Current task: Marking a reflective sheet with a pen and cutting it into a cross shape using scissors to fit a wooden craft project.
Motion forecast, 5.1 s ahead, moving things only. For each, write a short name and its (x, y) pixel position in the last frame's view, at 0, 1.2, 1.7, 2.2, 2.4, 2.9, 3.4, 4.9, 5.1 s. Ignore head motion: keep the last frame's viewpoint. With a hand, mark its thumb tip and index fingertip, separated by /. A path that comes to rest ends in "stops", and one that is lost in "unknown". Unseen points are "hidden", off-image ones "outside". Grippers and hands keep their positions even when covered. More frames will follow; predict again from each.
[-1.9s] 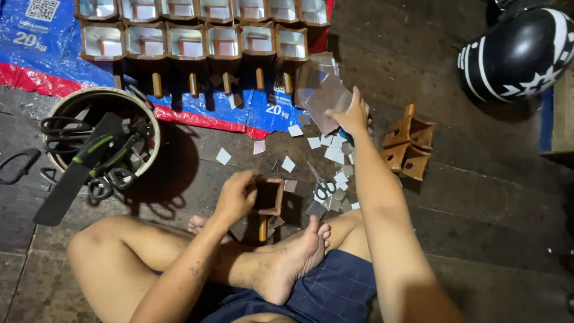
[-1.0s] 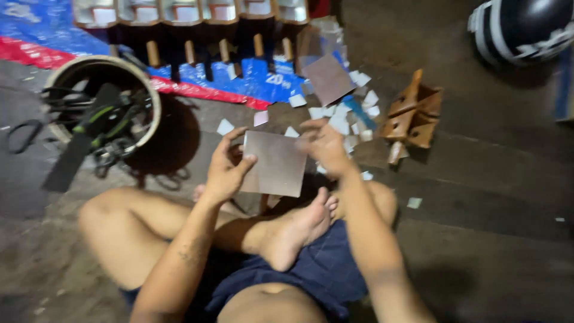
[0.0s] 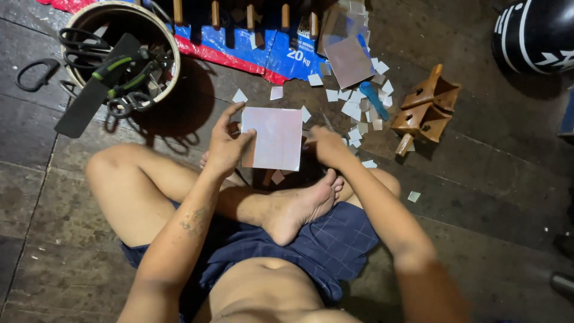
square reflective sheet: (272, 138) (281, 161) (282, 159) (279, 163) stops
left hand: (253, 132)/(242, 103) (269, 146)/(265, 129) (267, 147)/(267, 135) stops
right hand: (320, 146)/(313, 139) (300, 147)/(306, 140) (304, 142)/(310, 142) (299, 149)/(305, 142) stops

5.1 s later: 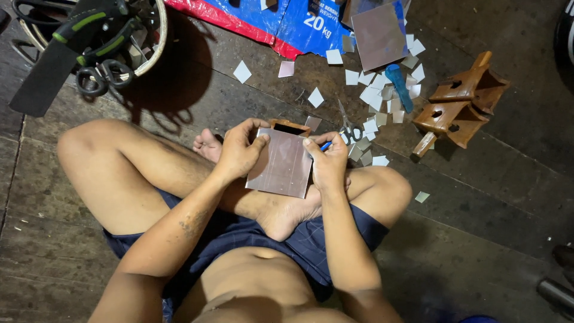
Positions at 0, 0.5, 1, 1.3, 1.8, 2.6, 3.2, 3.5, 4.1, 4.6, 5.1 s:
blue pen: (326, 145) (332, 144) (340, 145) (304, 148) (293, 142) (292, 142) (303, 141) (327, 153) stops
right hand: (305, 140)/(316, 140) (320, 139)/(329, 131) (353, 143)/(330, 124) (283, 143)/(295, 146) (280, 137)/(288, 140) (278, 136)/(286, 140) (289, 136)/(297, 138) (311, 144)/(321, 149) stops

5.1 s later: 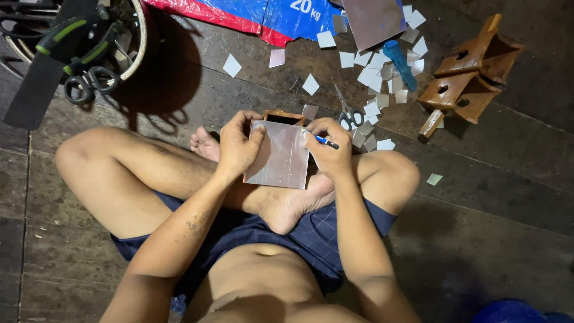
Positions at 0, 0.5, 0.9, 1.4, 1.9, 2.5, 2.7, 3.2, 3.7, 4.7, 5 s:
square reflective sheet: (277, 154) (277, 154) (276, 154) (276, 155) (278, 156) (282, 145) (290, 145) (314, 150) (311, 149) (275, 153) (275, 153)
blue pen: (323, 140) (314, 140) (303, 137) (304, 136) (317, 137) (340, 158) (330, 188) (360, 186) (365, 177) (322, 150) (322, 145)
single wooden box with peg: (283, 118) (283, 118) (283, 118) (283, 118) (283, 118) (283, 118) (283, 118) (270, 146) (270, 106) (283, 112) (283, 112)
left hand: (263, 131)/(262, 120) (261, 131)/(260, 121) (262, 130)/(260, 120) (261, 131)/(260, 120) (261, 132)/(261, 122) (254, 125)/(250, 113) (259, 124)/(254, 112) (271, 111)/(273, 102) (262, 125)/(255, 108) (262, 132)/(260, 112) (261, 130)/(256, 116)
right hand: (304, 134)/(313, 138) (300, 133)/(306, 136) (286, 131)/(294, 133) (285, 132)/(295, 134) (304, 127)/(308, 126) (326, 140)/(319, 128) (304, 187)/(314, 163) (329, 172)/(339, 153) (333, 160)/(339, 146) (297, 149)/(304, 128) (299, 142)/(305, 126)

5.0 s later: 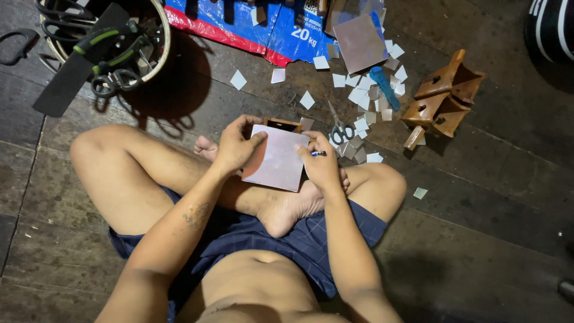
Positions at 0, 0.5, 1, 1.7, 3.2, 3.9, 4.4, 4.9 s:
blue pen: (317, 153) (317, 150) (318, 149) (317, 150) (284, 138) (285, 139) (285, 138) (289, 135)
right hand: (297, 149)/(302, 136) (300, 146)/(303, 135) (300, 145)/(301, 136) (298, 144)/(300, 137) (271, 135)/(276, 133) (271, 135)/(278, 137) (272, 135)/(278, 136) (276, 132)/(281, 133)

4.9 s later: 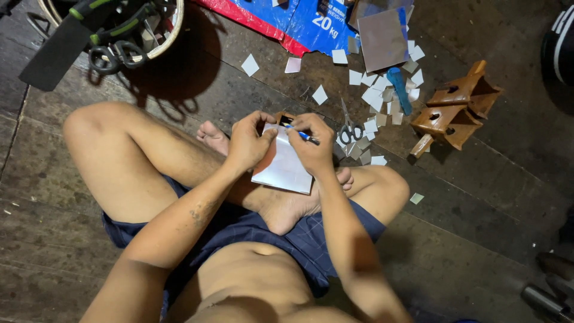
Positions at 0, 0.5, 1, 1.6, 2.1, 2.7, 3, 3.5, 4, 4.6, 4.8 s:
square reflective sheet: (283, 161) (283, 158) (284, 157) (284, 157) (284, 156) (290, 147) (309, 147) (326, 149) (314, 150) (288, 152) (287, 152)
blue pen: (303, 135) (326, 147) (329, 146) (330, 144) (329, 144) (348, 166) (351, 196) (382, 188) (373, 175) (334, 146) (332, 146)
single wooden box with peg: (284, 118) (284, 118) (284, 118) (284, 118) (284, 118) (284, 118) (286, 129) (288, 144) (288, 122) (300, 120) (300, 120)
left hand: (274, 131)/(274, 122) (275, 131)/(274, 121) (273, 131)/(274, 121) (274, 130)/(273, 120) (275, 129)/(274, 119) (273, 121)/(272, 112) (281, 123)/(277, 110) (294, 120)/(300, 101) (282, 124)/(270, 121) (274, 127)/(274, 113) (275, 126)/(276, 116)
right hand: (289, 130)/(295, 132) (312, 139)/(318, 143) (313, 138)/(320, 142) (313, 139)/(319, 140) (313, 138)/(319, 140) (337, 156)/(340, 147) (330, 177)/(345, 158) (362, 166)/(369, 155) (352, 153)/(356, 141) (315, 139)/(320, 127) (314, 139)/(315, 129)

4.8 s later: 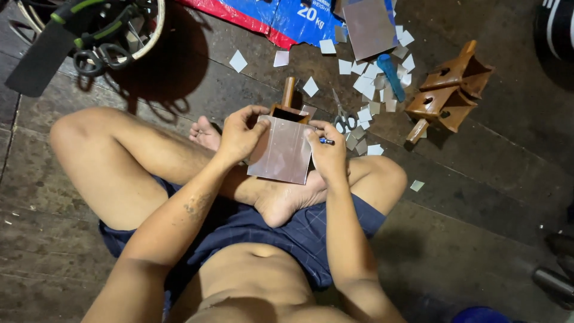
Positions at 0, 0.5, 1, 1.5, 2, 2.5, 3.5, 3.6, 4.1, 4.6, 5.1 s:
blue pen: (326, 141) (326, 144) (326, 144) (329, 149) (327, 145) (328, 145) (327, 144) (327, 144) (326, 145) (331, 143) (297, 136)
right hand: (307, 135)/(308, 125) (307, 138)/(306, 130) (307, 137)/(306, 130) (309, 134)/(310, 127) (308, 135)/(307, 130) (308, 136)/(306, 130) (306, 135)/(305, 129) (306, 135)/(304, 129) (306, 137)/(305, 130) (315, 135)/(315, 127) (282, 131)/(288, 132)

